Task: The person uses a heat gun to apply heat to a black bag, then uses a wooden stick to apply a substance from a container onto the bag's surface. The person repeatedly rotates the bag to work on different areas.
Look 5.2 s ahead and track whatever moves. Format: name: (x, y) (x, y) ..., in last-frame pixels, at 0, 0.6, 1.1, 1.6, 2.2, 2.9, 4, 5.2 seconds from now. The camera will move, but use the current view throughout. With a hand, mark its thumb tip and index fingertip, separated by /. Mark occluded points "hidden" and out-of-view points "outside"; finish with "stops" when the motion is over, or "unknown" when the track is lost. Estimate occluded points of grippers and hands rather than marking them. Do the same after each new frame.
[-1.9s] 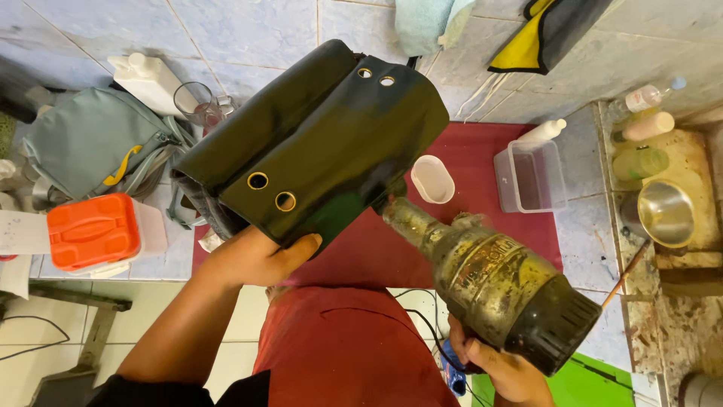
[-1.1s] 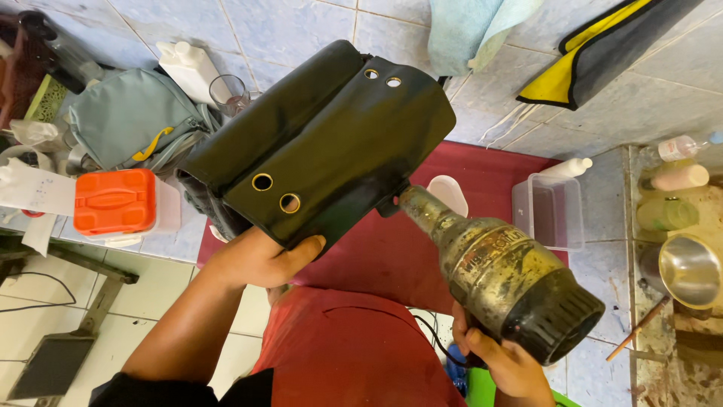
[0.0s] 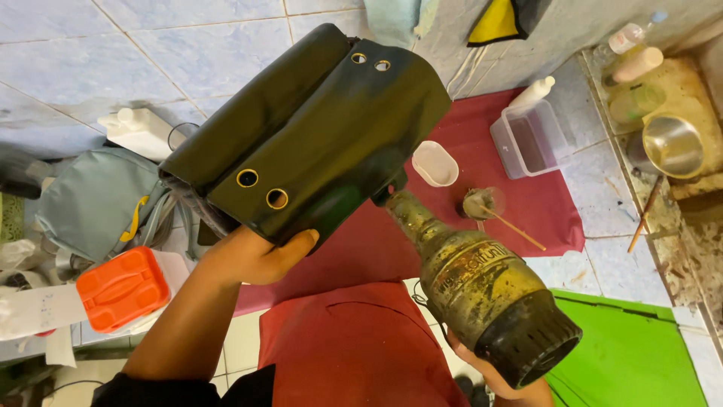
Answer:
black leather bag: (307, 140) (325, 144) (334, 142) (356, 140) (365, 136) (307, 189) (385, 216) (349, 223)
worn heat gun: (483, 288) (473, 318) (502, 286) (514, 268) (482, 286) (461, 309) (524, 216) (534, 212)
left hand: (308, 233)/(316, 220) (316, 243)/(327, 219) (330, 242)/(335, 230) (358, 237)/(353, 232) (367, 232)/(372, 209) (303, 268)/(296, 261) (380, 274)/(387, 249) (371, 265)/(378, 270)
right hand: (457, 349)/(469, 300) (437, 383)/(457, 331) (474, 351)/(471, 363) (512, 330)/(501, 342) (515, 271)/(510, 262) (503, 334)/(512, 332) (516, 235)/(542, 240) (409, 243)/(403, 238)

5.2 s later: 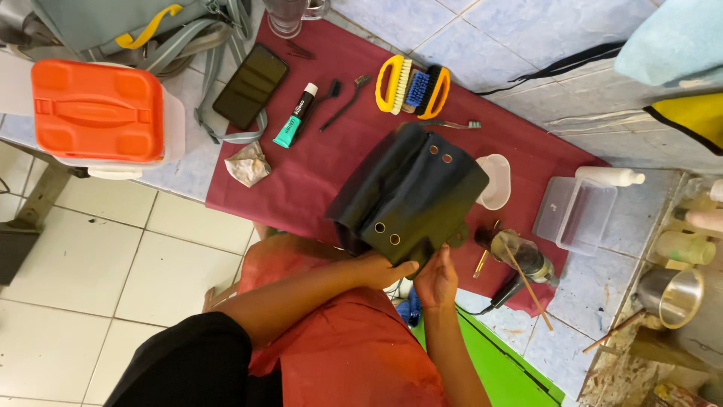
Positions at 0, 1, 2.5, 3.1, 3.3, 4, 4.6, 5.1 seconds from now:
black leather bag: (409, 197) (437, 222) (436, 212) (438, 208) (439, 225) (425, 219) (407, 219) (425, 226)
left hand: (423, 265)/(413, 264) (382, 218)/(382, 212) (365, 256)/(363, 245) (351, 216)/(343, 215) (362, 215)/(358, 221) (356, 227)/(359, 221) (344, 233)/(348, 228) (344, 234)/(351, 227)
right hand: (450, 251)/(447, 242) (482, 257)/(490, 250) (469, 188)/(469, 168) (461, 195)/(479, 176) (465, 235)/(480, 228) (438, 261)/(445, 264) (435, 264)/(441, 269) (439, 280)/(448, 277)

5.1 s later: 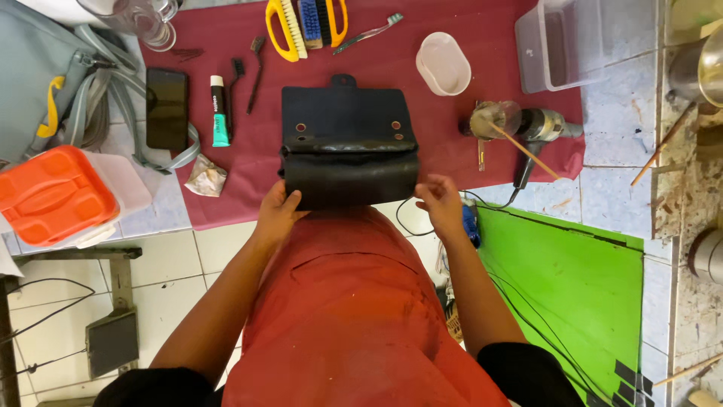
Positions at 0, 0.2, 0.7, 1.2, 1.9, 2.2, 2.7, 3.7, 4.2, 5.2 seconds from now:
long wooden paintbrush: (524, 150) (524, 150) (526, 154) (522, 162) (532, 197) (407, 215) (339, 216) (333, 224) (322, 201) (331, 259)
left hand: (299, 196)/(303, 186) (299, 195)/(300, 187) (302, 192)/(302, 184) (304, 190)/(303, 183) (298, 196)/(297, 186) (269, 187)/(296, 183) (237, 185)/(301, 185) (233, 185)/(300, 185) (231, 186)/(299, 186) (228, 179)/(299, 185)
right hand: (423, 191)/(433, 185) (495, 173)/(523, 176) (530, 154)/(522, 151) (534, 175)/(529, 163) (559, 206)/(539, 200) (412, 215)/(412, 217) (334, 215)/(339, 221) (323, 219)/(326, 225) (313, 200)/(317, 204) (320, 256)/(325, 255)

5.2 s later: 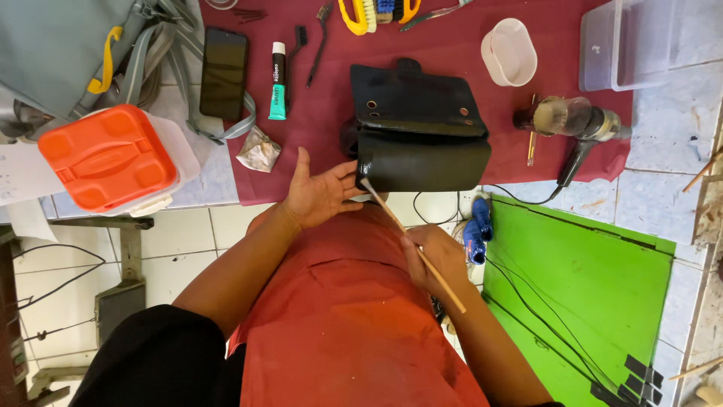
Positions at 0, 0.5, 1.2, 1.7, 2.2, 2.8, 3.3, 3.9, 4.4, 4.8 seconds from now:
long wooden paintbrush: (413, 245) (414, 237) (419, 252) (427, 243) (421, 245) (423, 228) (413, 221) (442, 225) (509, 224) (617, 142)
left hand: (299, 154)/(368, 166) (298, 155)/(367, 169) (302, 147)/(368, 166) (300, 151)/(365, 170) (299, 153)/(365, 171) (300, 155)/(364, 171) (301, 153)/(367, 171) (311, 150)/(350, 146) (312, 147)/(350, 147) (307, 148)/(343, 144)
right hand: (404, 241)/(408, 241) (410, 240)/(410, 238) (410, 261)/(408, 257) (419, 251)/(416, 249) (417, 246)/(415, 245) (411, 236)/(411, 235) (411, 221)/(410, 222) (441, 223)/(438, 228) (509, 219)/(503, 226) (619, 140)/(614, 146)

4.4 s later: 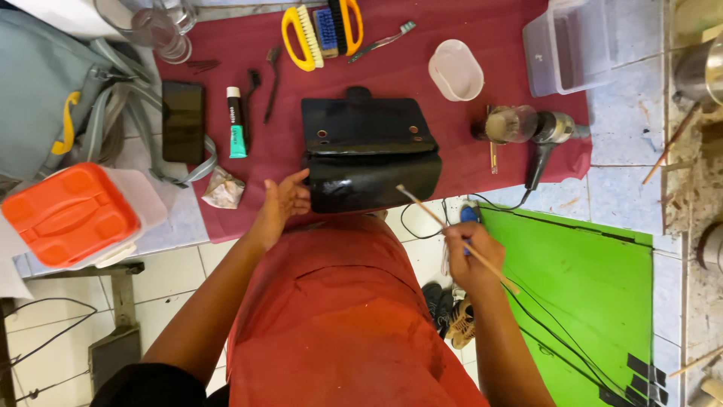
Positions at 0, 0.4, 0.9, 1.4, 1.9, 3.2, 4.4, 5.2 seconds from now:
long wooden paintbrush: (458, 239) (558, 146) (562, 154) (581, 183) (441, 240) (392, 249) (406, 251) (362, 266)
right hand: (456, 233)/(453, 241) (560, 144)/(556, 150) (564, 152)/(559, 158) (583, 181)/(579, 182) (437, 239)/(440, 241) (390, 253)/(390, 260) (405, 254)/(406, 258) (362, 265)/(365, 273)

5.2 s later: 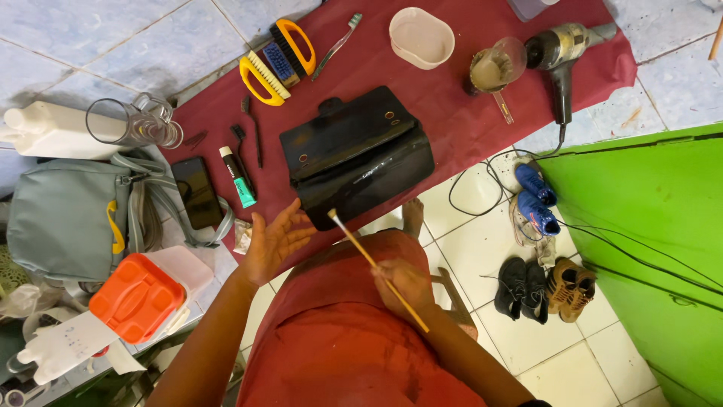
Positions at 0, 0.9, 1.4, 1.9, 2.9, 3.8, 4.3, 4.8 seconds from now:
long wooden paintbrush: (378, 270) (424, 234) (437, 231) (467, 209) (473, 203) (466, 233) (405, 258) (410, 243)
right hand: (377, 270)/(384, 277) (421, 242)/(423, 249) (438, 232)/(442, 239) (465, 210)/(468, 216) (472, 202)/(474, 210) (463, 229)/(465, 235) (404, 259)/(408, 264) (405, 249)/(409, 254)

